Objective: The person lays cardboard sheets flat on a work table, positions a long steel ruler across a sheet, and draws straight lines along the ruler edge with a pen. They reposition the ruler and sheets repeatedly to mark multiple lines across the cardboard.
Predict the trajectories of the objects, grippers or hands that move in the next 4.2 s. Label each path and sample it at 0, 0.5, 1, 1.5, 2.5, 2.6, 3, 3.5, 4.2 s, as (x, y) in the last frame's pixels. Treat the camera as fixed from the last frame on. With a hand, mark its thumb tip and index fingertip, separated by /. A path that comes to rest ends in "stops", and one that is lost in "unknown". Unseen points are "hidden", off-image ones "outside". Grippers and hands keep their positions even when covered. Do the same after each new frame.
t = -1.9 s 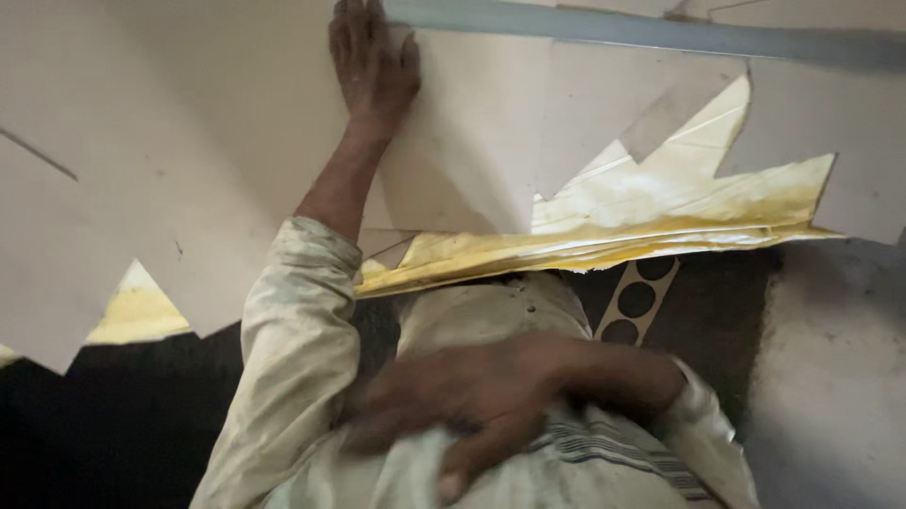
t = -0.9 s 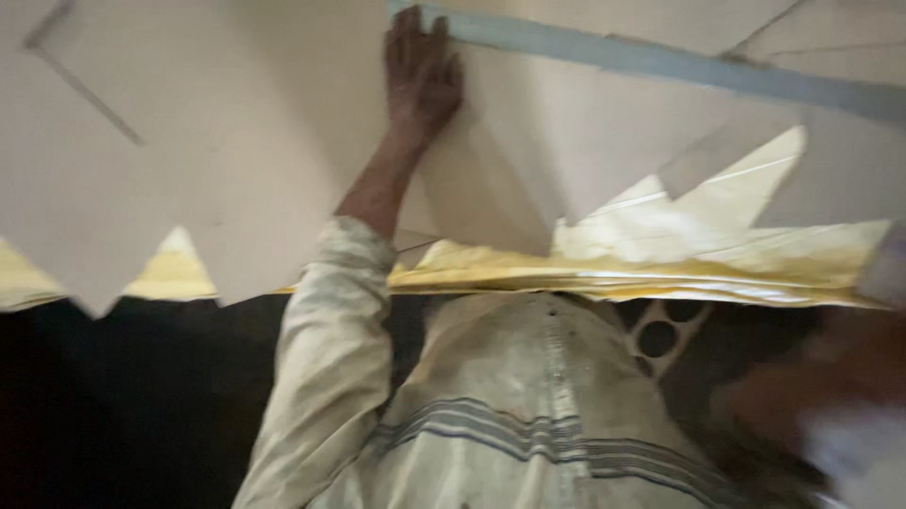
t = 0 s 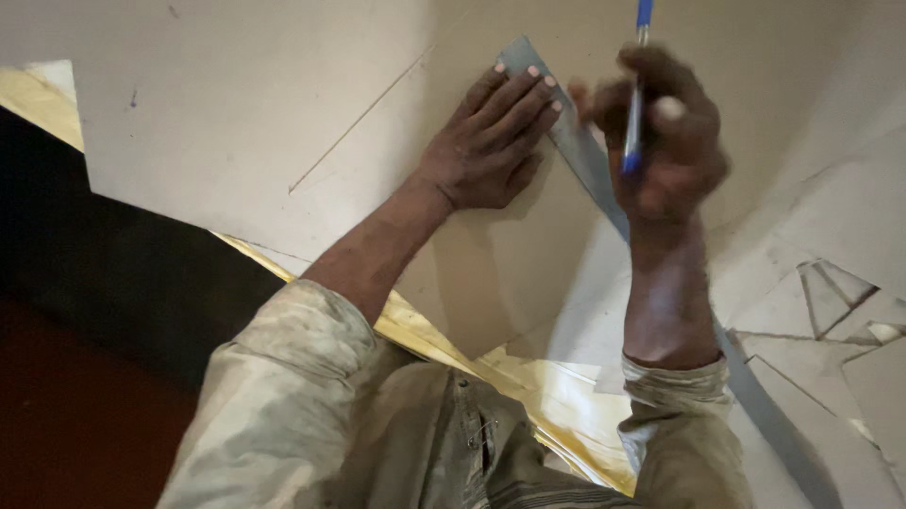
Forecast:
long steel ruler: (617, 212) (638, 238) (651, 253) (654, 250) (698, 288) (710, 279) (726, 291) (728, 297) (703, 337)
blue ballpoint pen: (637, 88) (554, 20) (539, 13) (544, 3) (759, 349) (764, 356) (764, 349) (755, 338) (698, 395)
large rectangular cardboard sheet: (595, 49) (595, 49) (595, 49) (595, 49) (595, 49) (595, 49) (694, 36) (570, 35) (427, 97)
left hand: (531, 155)/(555, 105) (539, 159)/(561, 106) (548, 155)/(566, 102) (549, 153)/(565, 99) (546, 134)/(573, 81) (564, 181)/(596, 136) (504, 309)/(544, 264) (357, 267)/(380, 235) (216, 245)/(220, 204)
right hand: (652, 111)/(647, 67) (578, 5)/(561, 11) outside/(549, 10) (550, 5)/(541, 3) (713, 325)/(749, 318) (712, 339)/(756, 334) (730, 329)/(754, 330) (731, 317)/(744, 319) (670, 361)/(711, 370)

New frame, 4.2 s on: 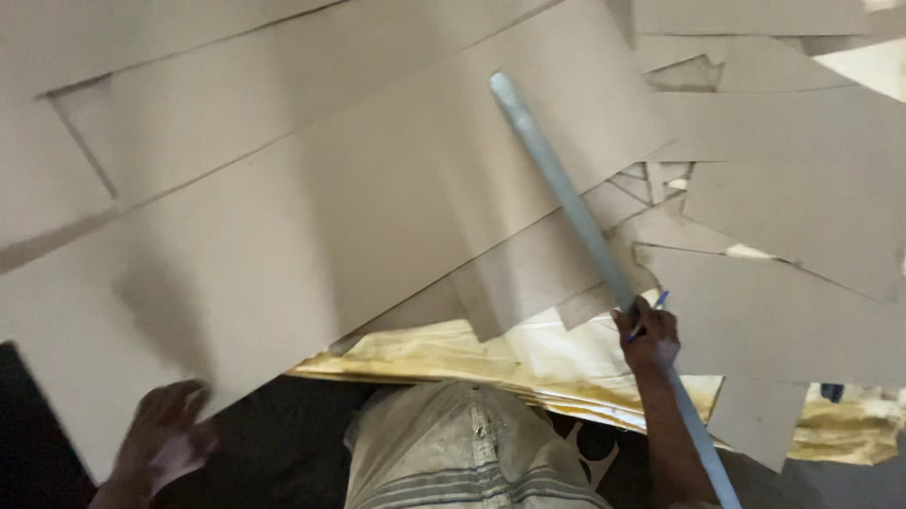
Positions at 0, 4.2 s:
long steel ruler: (613, 277) (592, 263)
blue ballpoint pen: (647, 318) (675, 301)
large rectangular cardboard sheet: (340, 233) (367, 224)
left hand: (214, 423)/(211, 381) (506, 177)/(490, 143)
right hand: (611, 310)/(637, 295) (652, 292)/(656, 298)

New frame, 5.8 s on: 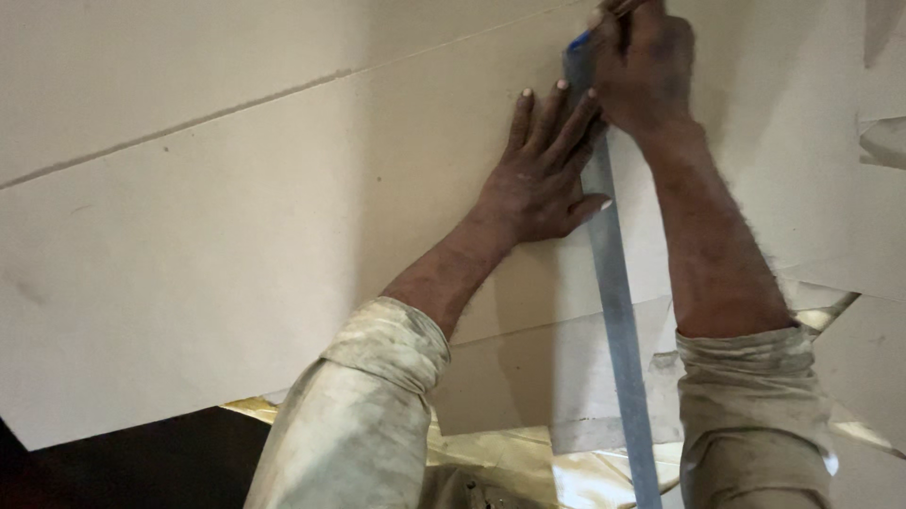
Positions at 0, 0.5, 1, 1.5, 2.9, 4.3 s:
long steel ruler: (621, 339) (623, 360) (631, 377) (643, 361) (597, 412) (372, 350)
blue ballpoint pen: (589, 31) (794, 112) outside hidden outside (455, 414)
large rectangular cardboard sheet: (382, 212) (382, 212) (382, 212) (350, 181) (294, 34) (427, 249)
left hand: (605, 202)/(598, 117) (602, 193)/(593, 120) (516, 163)/(507, 121) (187, 218)/(105, 132) (132, 106)/(164, 97) (212, 214)/(153, 171)
right hand: (612, 21)/(613, 27) (773, 98)/(768, 83) (628, 497)/(665, 508) (630, 483)/(649, 483) (539, 504)/(568, 494) (449, 407)/(434, 398)

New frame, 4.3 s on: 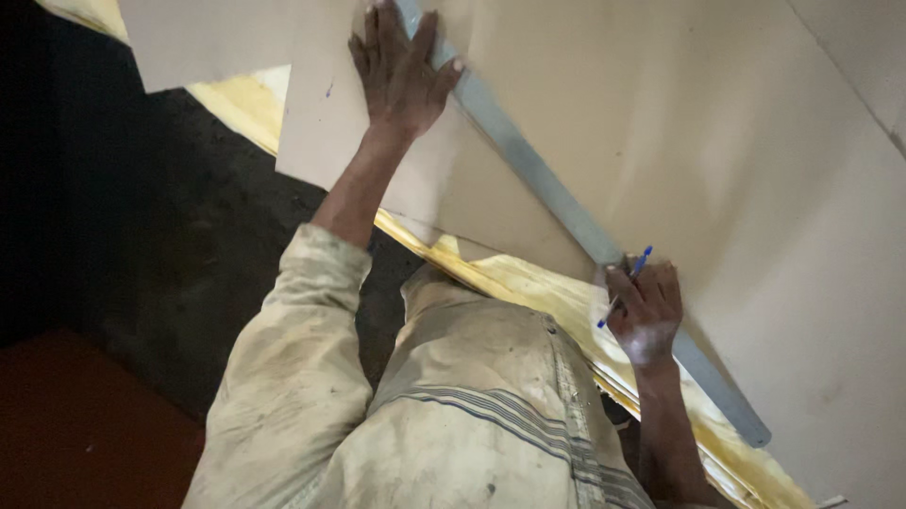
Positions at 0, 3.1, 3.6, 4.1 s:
long steel ruler: (566, 212) (540, 224) (528, 223) (532, 204)
blue ballpoint pen: (626, 286) (735, 426) (732, 424) (684, 424)
right hand: (617, 282)/(611, 267) (710, 398)/(732, 405) (709, 398)/(726, 402) (698, 387)/(713, 391)

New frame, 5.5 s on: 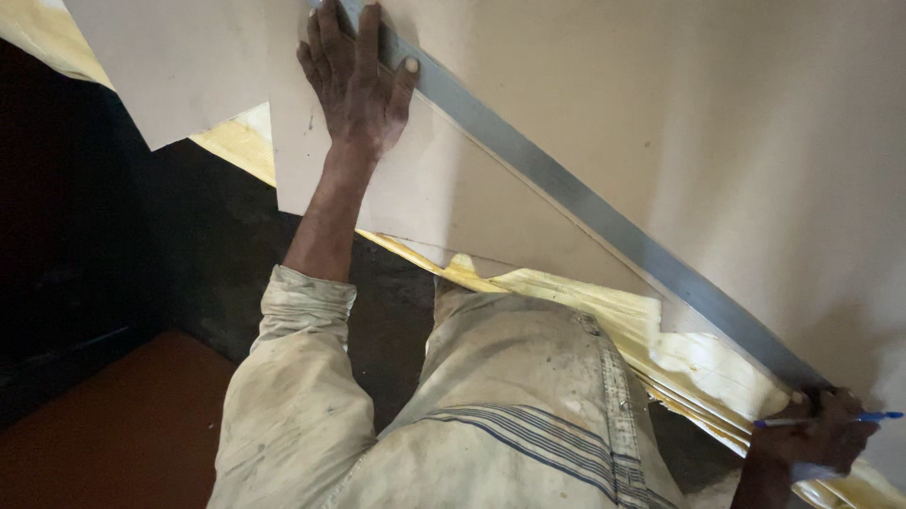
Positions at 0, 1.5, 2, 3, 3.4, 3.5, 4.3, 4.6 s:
long steel ruler: (580, 205) (504, 118) (478, 103) (537, 168) (560, 191) (561, 188) (564, 193) (589, 219)
blue ballpoint pen: (828, 418) (537, 85) outside (779, 339) (691, 312) (690, 307) (725, 297) (853, 420)
left hand: (416, 65)/(373, 9) (476, 100)/(376, 11) (471, 101)/(377, 19) (435, 94)/(346, 3) (498, 144)/(502, 140) (586, 241)/(599, 228) (651, 315)/(672, 278) (645, 316)/(672, 280)
right hand: (805, 401)/(824, 399) (520, 85)/(523, 71) outside (757, 339)/(758, 325) (681, 325)/(688, 303) (678, 321)/(684, 299) (719, 301)/(713, 283) (830, 414)/(828, 399)

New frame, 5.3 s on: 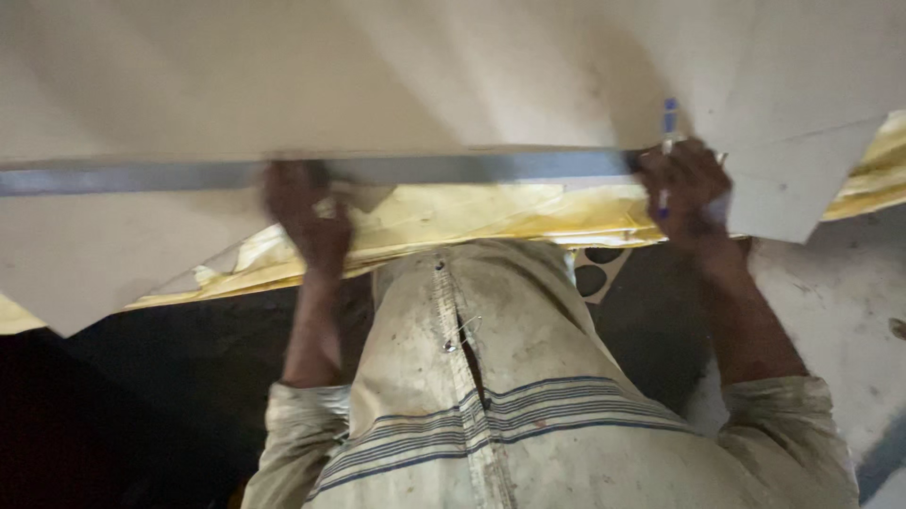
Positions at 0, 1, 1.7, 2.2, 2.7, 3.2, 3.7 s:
long steel ruler: (368, 171) (421, 166) (412, 173) (411, 187) (381, 178) (406, 185) (395, 196)
blue ballpoint pen: (667, 156) hidden hidden (809, 193) (807, 190) stops
left hand: (337, 183)/(294, 150) (232, 165)/(180, 154) (210, 164)/(141, 156) (216, 178)/(143, 168) (215, 171)/(135, 163) (227, 187)/(151, 173) (209, 195)/(141, 184)
right hand: (646, 172)/(645, 164) (694, 189)/(710, 164) (765, 188)/(779, 164) (770, 207)/(784, 188) unknown

